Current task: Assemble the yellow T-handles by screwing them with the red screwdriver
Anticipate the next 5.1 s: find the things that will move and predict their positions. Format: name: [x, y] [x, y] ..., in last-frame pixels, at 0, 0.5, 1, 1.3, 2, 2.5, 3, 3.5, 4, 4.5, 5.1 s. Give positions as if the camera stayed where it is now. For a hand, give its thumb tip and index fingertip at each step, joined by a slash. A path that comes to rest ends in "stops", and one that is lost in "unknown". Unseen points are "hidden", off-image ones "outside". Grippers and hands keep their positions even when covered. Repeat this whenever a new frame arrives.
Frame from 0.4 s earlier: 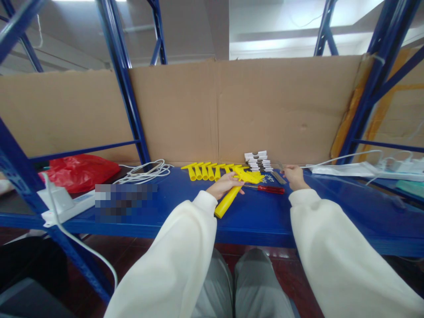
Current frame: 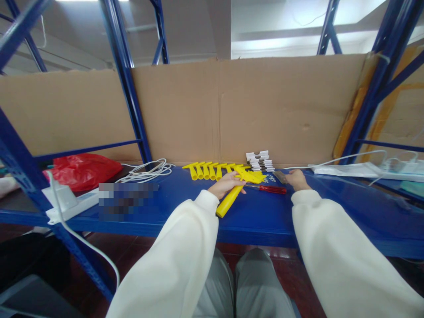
yellow T-handle: [234, 193] [234, 194] [234, 193] [233, 192] [233, 191] [228, 187] [229, 186] [229, 188] [237, 192] [245, 182] [252, 170]
left hand: [249, 183]/[245, 177] [251, 184]/[246, 177] [250, 184]/[247, 176] [250, 183]/[247, 175] [248, 181]/[246, 174] [237, 172]/[234, 167] [236, 171]/[232, 167] [240, 174]/[237, 167] [246, 180]/[243, 165] [251, 188]/[237, 163] [242, 182]/[243, 172]

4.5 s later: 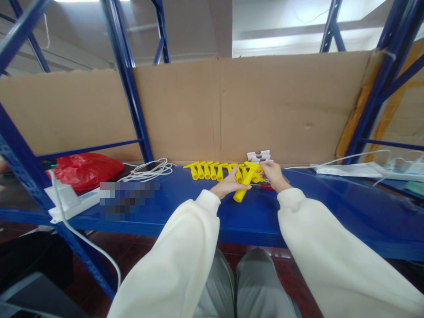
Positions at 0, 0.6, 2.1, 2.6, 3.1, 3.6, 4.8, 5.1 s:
yellow T-handle: [246, 182] [253, 169] hidden hidden hidden hidden [192, 153] [184, 156]
left hand: [252, 188]/[238, 162] [243, 182]/[244, 172] [199, 165]/[200, 159] [210, 165]/[212, 171] [213, 166]/[212, 169] [214, 177]/[214, 167] [204, 160]/[199, 157] [204, 164]/[189, 152]
right hand: [257, 164]/[258, 164] [271, 161]/[271, 160] [273, 161]/[274, 158] [275, 161]/[276, 159] stops

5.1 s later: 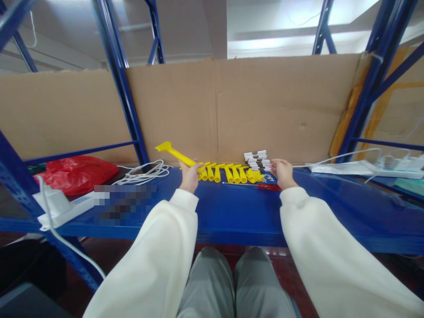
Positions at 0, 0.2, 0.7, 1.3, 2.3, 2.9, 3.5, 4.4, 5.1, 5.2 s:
yellow T-handle: [180, 157] [176, 160] [192, 167] [214, 176] [223, 182] stops
flat metal blade: hidden hidden [277, 176] [277, 176] [239, 176] [240, 177] [240, 179] [247, 181] stops
left hand: [200, 165]/[186, 153] [196, 164]/[181, 156] [196, 163]/[194, 161] [216, 179]/[222, 169] [227, 186]/[231, 178] [227, 185]/[232, 178] [228, 187]/[238, 181] [233, 187]/[245, 180] [229, 187]/[244, 181] [230, 186]/[243, 180]
right hand: [271, 163]/[273, 160] [275, 162]/[277, 160] [277, 171]/[280, 172] [273, 172]/[283, 175] [237, 181]/[246, 180] [236, 183]/[246, 187] [235, 187]/[246, 190] [238, 171]/[248, 175] stops

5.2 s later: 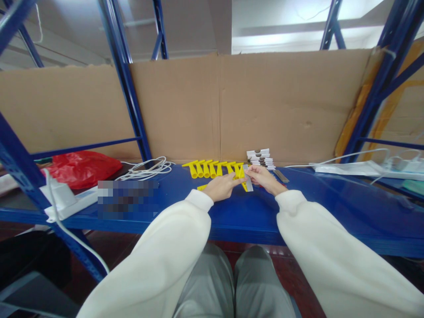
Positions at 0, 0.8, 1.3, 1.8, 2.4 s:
right hand: [241, 169]/[248, 173] [260, 175]/[258, 176] [251, 178]/[257, 180] [252, 176]/[255, 175] [261, 171]/[260, 172]

